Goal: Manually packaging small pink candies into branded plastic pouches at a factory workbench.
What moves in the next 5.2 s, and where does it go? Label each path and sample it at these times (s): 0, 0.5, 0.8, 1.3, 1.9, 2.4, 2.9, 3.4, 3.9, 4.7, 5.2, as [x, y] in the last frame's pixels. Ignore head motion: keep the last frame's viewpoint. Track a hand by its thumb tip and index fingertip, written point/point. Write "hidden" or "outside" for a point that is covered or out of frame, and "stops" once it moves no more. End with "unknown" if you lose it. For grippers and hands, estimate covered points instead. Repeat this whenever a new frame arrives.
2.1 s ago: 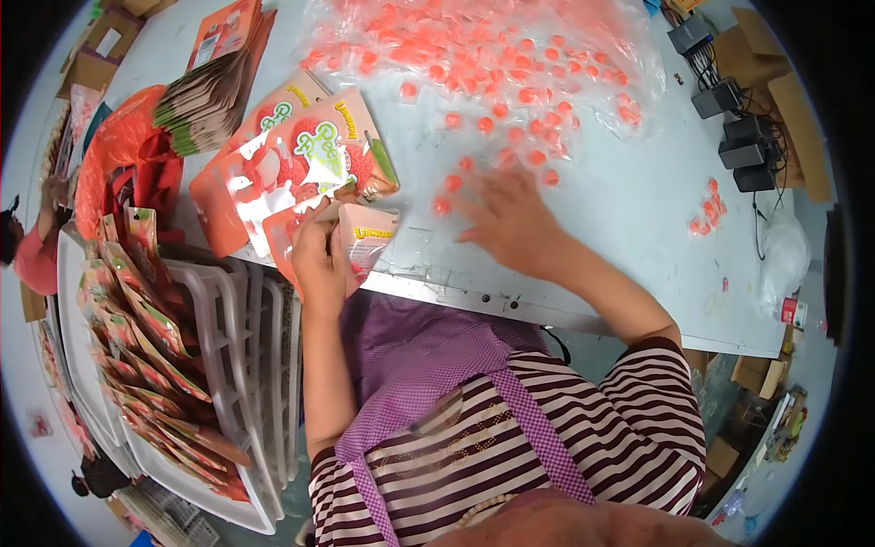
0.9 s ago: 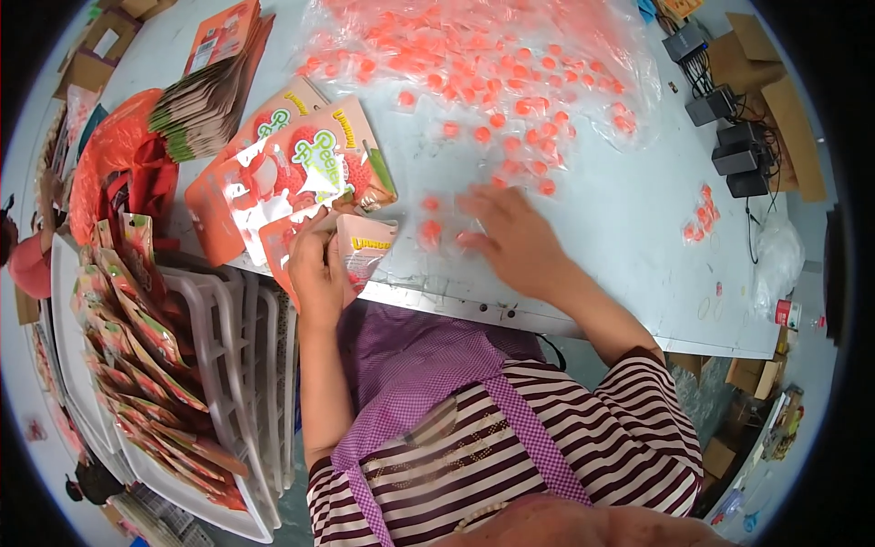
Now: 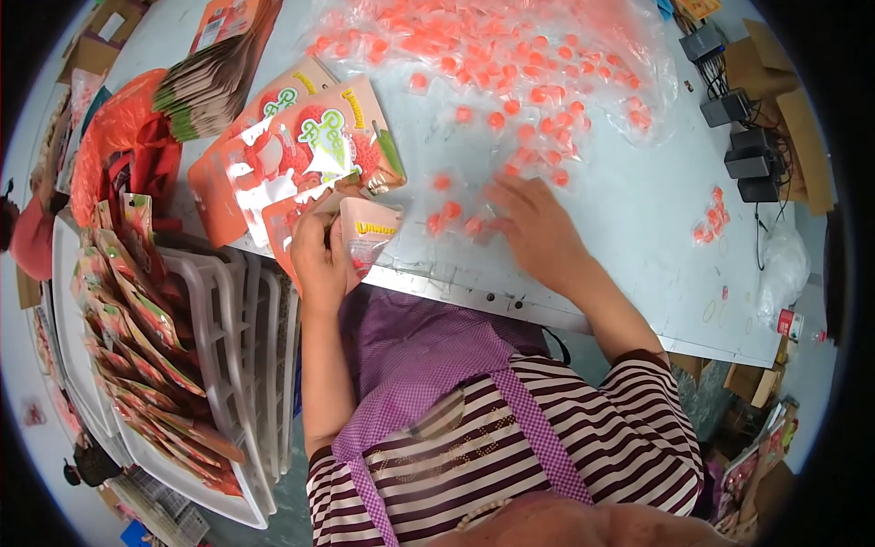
handful of wrapped pink candies: [454, 213] [454, 213] [466, 207] [469, 206] [469, 206] [469, 206] [469, 206] [469, 206] [470, 215] [481, 214] [481, 214]
right hand: [500, 227]/[487, 197] [523, 190]/[528, 148] [508, 217]/[501, 177] [537, 220]/[530, 185] [560, 206]/[564, 191] [485, 268]/[477, 236] [499, 263]/[496, 231] [536, 226]/[539, 190] [496, 229]/[498, 180] [560, 170]/[560, 142] [553, 166]/[549, 136]

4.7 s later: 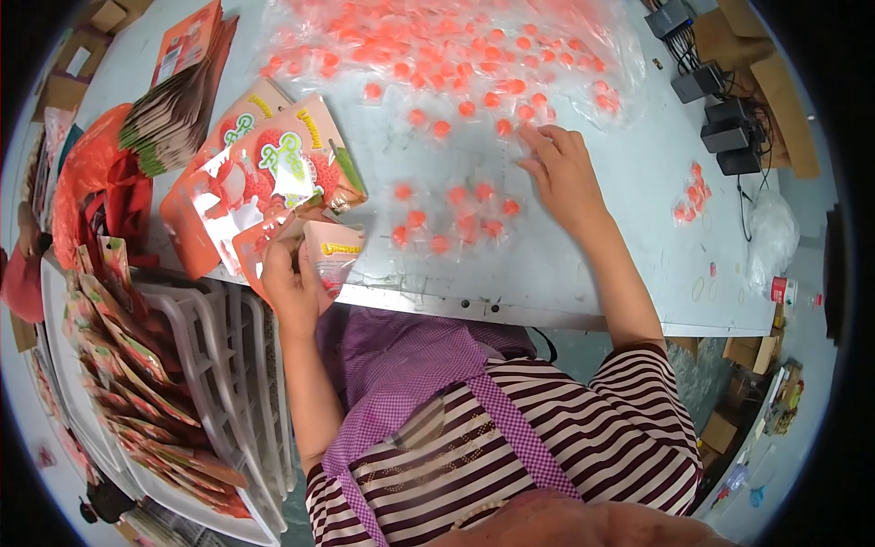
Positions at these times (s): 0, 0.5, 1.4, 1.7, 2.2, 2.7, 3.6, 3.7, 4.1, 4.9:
orange printed candy pouch: [309, 256] [307, 254] [308, 257] [308, 257] [309, 255] [314, 264] [327, 270] [335, 264] [340, 274] [357, 309]
handful of wrapped pink candies: [522, 118] [519, 132] [520, 173] [520, 173] [516, 174] [528, 192] [567, 173] [534, 184] [408, 217] [365, 276]
left hand: [299, 247]/[293, 241] [300, 249]/[295, 246] [302, 250]/[298, 249] [300, 249]/[296, 247] [301, 250]/[297, 247] [289, 254]/[283, 247] [361, 282]/[359, 271] [371, 279]/[368, 268] [385, 265]/[383, 253] [363, 294]/[357, 289]
right hand: [528, 164]/[525, 135] [520, 161]/[513, 130] [538, 153]/[534, 134] [501, 127]/[492, 107] [513, 169]/[498, 148] [521, 233]/[512, 175] [535, 171]/[539, 173] [526, 159]/[522, 159] [421, 186]/[391, 175] [415, 347]/[385, 285]

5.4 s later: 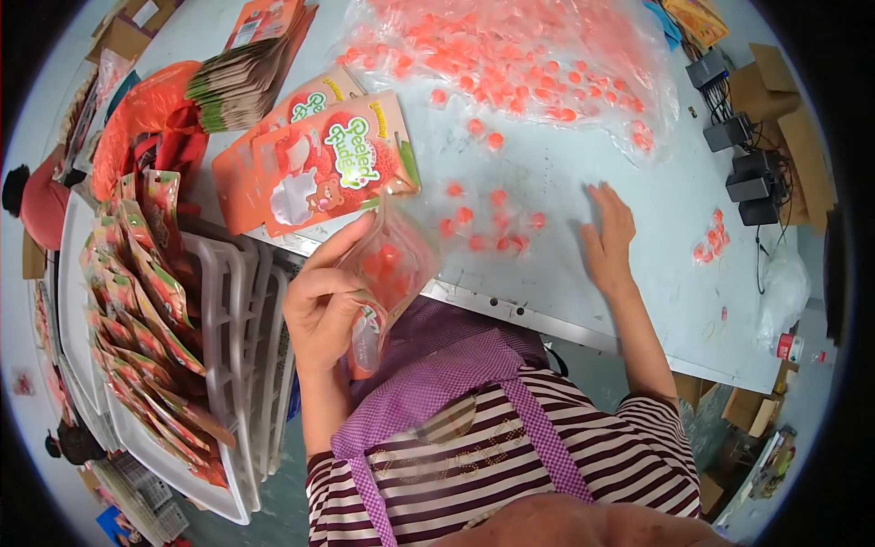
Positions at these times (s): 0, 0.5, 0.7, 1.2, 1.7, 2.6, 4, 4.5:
orange printed candy pouch: [387, 280] [382, 276] [387, 272] [414, 250] [416, 248] [416, 273] [400, 348] [338, 306]
handful of wrapped pink candies: [489, 222] [480, 222] [490, 223] [557, 192] [496, 185] [458, 230] hidden hidden
left hand: [364, 293]/[357, 281] [358, 305]/[362, 295] [383, 300]/[372, 291] [442, 256]/[441, 245] [450, 242]/[451, 231] [447, 247]/[438, 236] [415, 348]/[411, 347] [290, 360]/[282, 295]
right hand: [576, 224]/[588, 190] [447, 275]/[431, 213] [455, 262]/[448, 229] [570, 138]/[551, 170] [524, 115]/[484, 140] [479, 216]/[466, 216] [462, 361]/[434, 350] [397, 253]/[386, 244]

